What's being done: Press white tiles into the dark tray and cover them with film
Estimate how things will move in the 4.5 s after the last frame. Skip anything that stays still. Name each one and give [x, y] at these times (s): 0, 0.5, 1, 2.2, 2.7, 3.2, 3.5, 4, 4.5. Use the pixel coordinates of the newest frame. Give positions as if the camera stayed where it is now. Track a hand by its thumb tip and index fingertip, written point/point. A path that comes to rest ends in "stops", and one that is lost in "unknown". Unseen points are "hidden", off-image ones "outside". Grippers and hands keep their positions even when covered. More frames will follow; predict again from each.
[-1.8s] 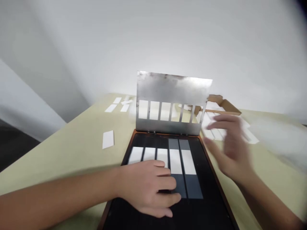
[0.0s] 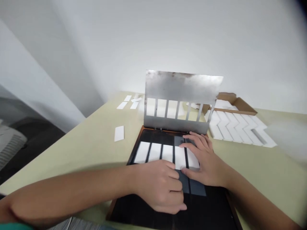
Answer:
clear plastic film strip: [181, 161] [181, 161] [181, 161] [181, 161] [181, 157] [181, 154] stops
left hand: [186, 211]/[175, 196] [182, 203]/[180, 193] [182, 206]/[184, 196] [183, 205]/[186, 193] [183, 184]/[184, 177] [185, 181]/[183, 159] [185, 182]/[185, 160] [186, 195]/[187, 184] [185, 185]/[186, 171]
right hand: [184, 169]/[182, 150] [184, 169]/[182, 148] [184, 169]/[182, 147] [184, 169]/[183, 148] [183, 170]/[182, 148] [182, 183]/[181, 148] [180, 170]/[182, 149] [184, 161]/[182, 149] [187, 152]/[182, 150]

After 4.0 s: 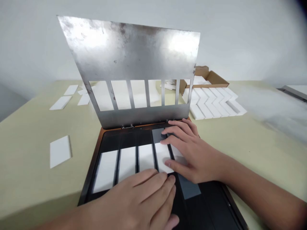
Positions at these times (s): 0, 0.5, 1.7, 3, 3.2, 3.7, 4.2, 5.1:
clear plastic film strip: [163, 153] [162, 152] [162, 154] [164, 163] stops
left hand: [179, 218]/[177, 195] [175, 202]/[173, 176] [174, 199]/[170, 177] [175, 225]/[178, 212] [173, 224]/[177, 211] [177, 228]/[177, 209] outside/[177, 212] outside/[178, 212]
right hand: [168, 163]/[163, 147] [170, 150]/[164, 148] [168, 154]/[164, 148] [169, 175]/[163, 146] stops

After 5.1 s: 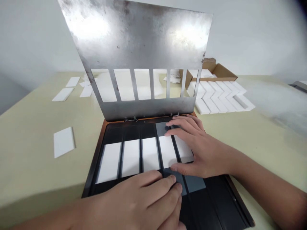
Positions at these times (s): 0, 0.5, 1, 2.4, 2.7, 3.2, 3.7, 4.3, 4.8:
clear plastic film strip: [168, 156] [168, 156] [168, 156] [168, 156] [168, 156] [168, 156] [168, 156] [167, 156] [166, 146]
left hand: [183, 223]/[182, 204] [184, 223]/[183, 202] [185, 226]/[182, 203] [183, 224]/[181, 203] [182, 223]/[182, 202] [185, 229]/[184, 204] [187, 226]/[184, 201] [186, 222]/[184, 201] [177, 190]/[174, 169]
right hand: [173, 168]/[168, 138] [173, 169]/[168, 138] [173, 169]/[168, 138] [173, 169]/[167, 138] [173, 169]/[167, 138] [173, 169]/[167, 139] [172, 167]/[167, 140] [172, 163]/[167, 140] [173, 159]/[165, 140]

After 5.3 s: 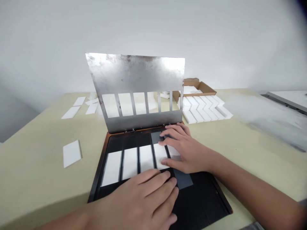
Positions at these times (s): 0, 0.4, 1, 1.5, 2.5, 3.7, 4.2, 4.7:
left hand: [177, 211]/[178, 192] [174, 198]/[172, 174] [168, 183]/[164, 166] [175, 196]/[173, 177] [170, 199]/[168, 181] [171, 200]/[167, 181] [172, 199]/[167, 182] [170, 200]/[166, 182]
right hand: [163, 163]/[161, 147] [164, 156]/[161, 147] [164, 172]/[161, 146] [162, 157]/[161, 147] [166, 168]/[161, 146] [165, 164]/[161, 146] [166, 169]/[161, 146] [165, 169]/[160, 146]

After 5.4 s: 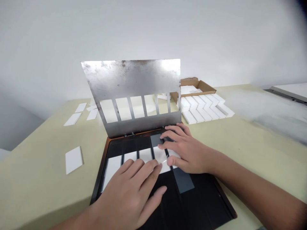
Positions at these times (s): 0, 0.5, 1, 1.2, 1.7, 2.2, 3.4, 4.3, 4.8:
left hand: [161, 185]/[163, 170] [170, 203]/[172, 187] [170, 200]/[171, 175] [169, 195]/[171, 171] [164, 189]/[166, 177] [163, 186]/[164, 170] [166, 189]/[167, 166] [167, 191]/[167, 167] [168, 192]/[167, 168]
right hand: [163, 163]/[160, 150] [162, 168]/[161, 150] [164, 153]/[161, 151] [166, 151]/[161, 150] [164, 179]/[159, 149] [162, 176]/[161, 149] [164, 148]/[162, 151] [162, 152]/[161, 157] [166, 154]/[161, 158]

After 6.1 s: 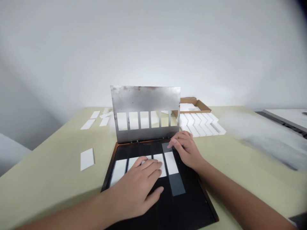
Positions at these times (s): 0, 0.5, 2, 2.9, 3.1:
left hand: [161, 186]/[163, 177] [171, 186]/[173, 180] [176, 205]/[180, 192] [176, 207]/[180, 193] [176, 208]/[179, 193]
right hand: [172, 141]/[169, 150] [176, 160]/[172, 145] [178, 174]/[169, 153] stops

